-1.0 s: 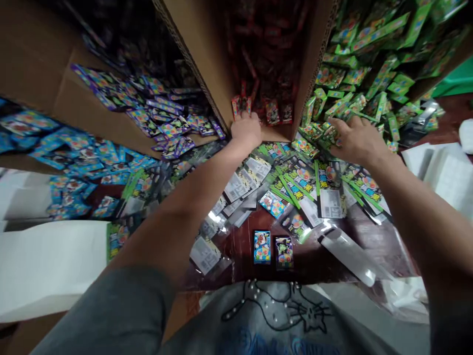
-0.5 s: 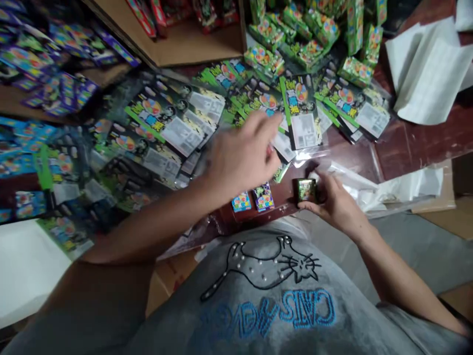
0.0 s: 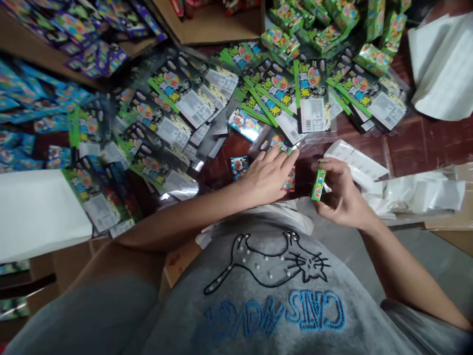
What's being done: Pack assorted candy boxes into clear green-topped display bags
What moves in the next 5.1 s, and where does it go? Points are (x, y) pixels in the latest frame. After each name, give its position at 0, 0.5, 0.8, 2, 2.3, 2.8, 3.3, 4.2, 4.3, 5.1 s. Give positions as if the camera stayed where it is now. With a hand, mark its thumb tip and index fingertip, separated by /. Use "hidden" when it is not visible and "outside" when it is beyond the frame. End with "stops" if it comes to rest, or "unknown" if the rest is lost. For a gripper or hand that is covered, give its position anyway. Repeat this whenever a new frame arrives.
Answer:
blue candy box: (239, 167) (239, 167) (237, 176) (243, 190) hidden hidden hidden hidden hidden hidden
purple candy box: (263, 176) (263, 176) (259, 183) (261, 187) (256, 191) (256, 187) hidden hidden hidden hidden
red candy box: (290, 179) (283, 176) (282, 178) (276, 185) (271, 188) (270, 188) (280, 186) hidden hidden hidden
green candy box: (319, 184) (303, 180) (301, 173) (301, 173) (301, 173) (301, 173) (289, 176) (270, 179) (271, 169) (277, 133)
clear green-topped display bag: (157, 170) (157, 176) (177, 187) (212, 196) (220, 195) (220, 192) (229, 190) (235, 184) (234, 183) (253, 169)
left hand: (285, 187)/(298, 152) (194, 207)/(210, 174) (200, 204)/(209, 178) (232, 207)/(233, 177) (238, 208)/(238, 177) (242, 206)/(237, 174) (245, 205)/(243, 172) (251, 202)/(249, 167) (252, 202)/(248, 166) (257, 156)/(255, 138)
right hand: (310, 198)/(317, 164) (302, 207)/(311, 174) (245, 203)/(233, 166) (264, 206)/(255, 170) (258, 204)/(246, 177) (253, 207)/(244, 171) (280, 204)/(268, 176) (278, 192)/(267, 162) (278, 186)/(266, 157) (282, 141)/(278, 124)

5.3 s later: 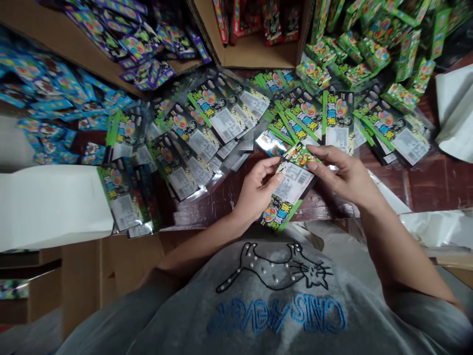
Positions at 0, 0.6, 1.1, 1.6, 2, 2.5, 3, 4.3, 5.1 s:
green candy box: (301, 157) (298, 153) (299, 173) (291, 165) hidden hidden hidden hidden hidden
clear green-topped display bag: (286, 192) (283, 195) (284, 203) (278, 192) (278, 195) (275, 199) (288, 205) (314, 204) (312, 195)
white sticker sheet: (388, 194) (388, 194) (388, 194) (388, 194) (388, 194) (388, 194) (388, 194) (372, 196) (360, 185)
left hand: (283, 175)/(280, 161) (278, 187)/(276, 164) (284, 197)/(283, 171) (276, 186)/(275, 162) (276, 187)/(277, 165) (274, 175)/(275, 169) (294, 181)/(288, 179) (340, 188)/(333, 188) (336, 168)/(333, 170)
right hand: (310, 169)/(305, 151) (306, 160)/(301, 138) (304, 183)/(297, 175) (296, 180)/(291, 157) (297, 185)/(300, 170) (295, 187)/(297, 173) (309, 185)/(304, 186) (355, 176)/(348, 172) (352, 176)/(347, 168)

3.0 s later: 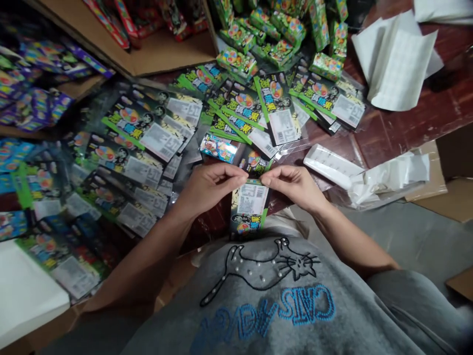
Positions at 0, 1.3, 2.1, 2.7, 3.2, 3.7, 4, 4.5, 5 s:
clear green-topped display bag: (249, 207) (277, 195) (272, 187) (271, 185) (248, 188) (234, 203) (231, 207) (226, 213) (205, 190)
white sticker sheet: (333, 167) (319, 175) (308, 168) (303, 164) (281, 141) (299, 155) stops
left hand: (248, 181)/(243, 180) (296, 172)/(291, 173) (286, 154)/(285, 156) (285, 145)/(279, 155) (250, 164)/(245, 165) (234, 180)/(232, 177) (228, 184)/(231, 183) (226, 185)/(229, 182) (183, 170)/(167, 159)
right hand: (261, 181)/(260, 181) (301, 157)/(298, 154) (299, 159)/(296, 151) (293, 143)/(295, 118) (276, 159)/(284, 112) (251, 182)/(269, 122) (239, 186)/(245, 118) (232, 185)/(227, 141) (254, 182)/(269, 127)

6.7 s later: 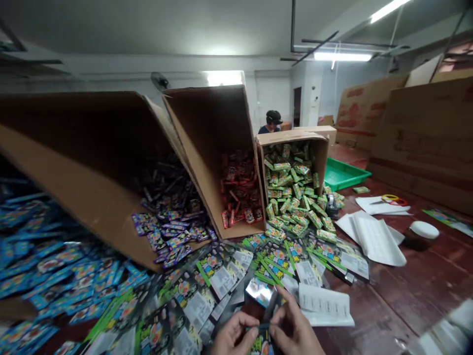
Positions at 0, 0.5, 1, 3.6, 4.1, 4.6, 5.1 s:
clear green-topped display bag: (264, 340) (281, 348) outside outside stops
clear green-topped display bag: hidden hidden hidden (202, 311) (178, 325) outside outside
left hand: (255, 325)/(256, 327) (279, 332)/(274, 326) (283, 334)/(285, 334) (203, 353)/(196, 326) (183, 334)/(187, 311) outside (225, 347)/(228, 339)
right hand: (272, 323)/(275, 287) (302, 326)/(296, 286) (299, 323)/(303, 324) (186, 305)/(197, 289) (202, 297)/(214, 296) (228, 346)/(234, 338) (233, 338)/(241, 331)

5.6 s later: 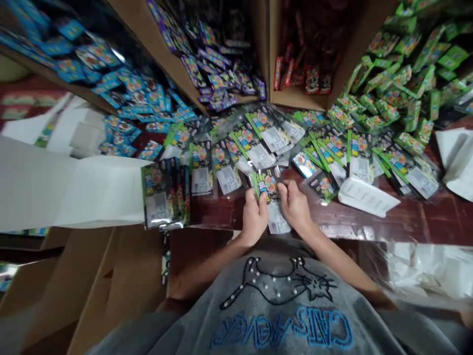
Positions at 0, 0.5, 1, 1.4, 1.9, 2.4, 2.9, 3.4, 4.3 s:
blue candy box: (305, 165) (302, 185) (299, 185) (300, 185) (300, 185) (303, 193) hidden hidden hidden
clear green-topped display bag: (271, 197) (256, 185) stops
purple candy box: hidden hidden hidden hidden (283, 116) (312, 188) (300, 185) (305, 188) hidden
red candy box: hidden (313, 81) (313, 81) (317, 119) (323, 175) (332, 180) (332, 180) (332, 180) (324, 196)
green candy box: hidden hidden hidden hidden hidden hidden (430, 129) (395, 157) (334, 204)
left hand: (265, 196)/(262, 196) (241, 169)/(227, 150) (256, 98)/(258, 104) (266, 98)/(258, 108) (288, 123)/(288, 103) (320, 173)/(312, 170) (296, 198)/(311, 166) (309, 202)/(308, 172) (304, 214)/(326, 178)
right hand: (283, 187)/(283, 186) (298, 187)/(307, 167) (296, 165)/(304, 146) unknown

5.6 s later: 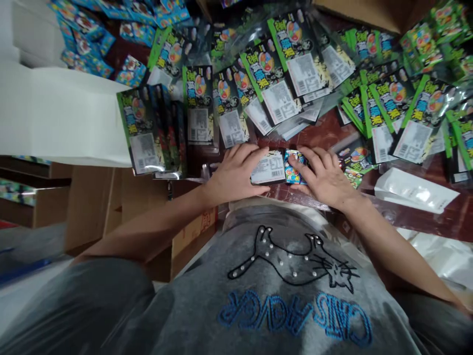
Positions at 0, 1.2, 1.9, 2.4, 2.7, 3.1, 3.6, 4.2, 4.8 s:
clear green-topped display bag: (260, 168) (270, 171) (273, 161) (278, 164) (283, 163) (283, 164) (288, 162) (292, 168) (304, 173)
purple candy box: hidden (306, 176) (309, 157) (309, 162) hidden hidden hidden hidden hidden
red candy box: hidden (329, 180) (332, 161) (335, 159) (326, 159) (327, 161) (323, 164) (335, 162) (352, 160)
green candy box: (353, 177) hidden hidden hidden hidden hidden (372, 170) (345, 170) (369, 153)
left hand: (264, 186)/(270, 151) (273, 189)/(286, 157) (281, 179)/(282, 144) (285, 182)/(292, 147) (292, 182)/(296, 146) (292, 182)/(296, 146) (291, 183)/(301, 149) (298, 188)/(313, 154) (336, 151)/(323, 157)
right hand: (294, 187)/(290, 158) (311, 192)/(308, 163) (313, 175)/(311, 147) (325, 181)/(322, 137) (315, 178)/(312, 153) (318, 181)/(317, 160) (349, 196)/(359, 148) (332, 186)/(340, 149) (359, 175)/(348, 133)

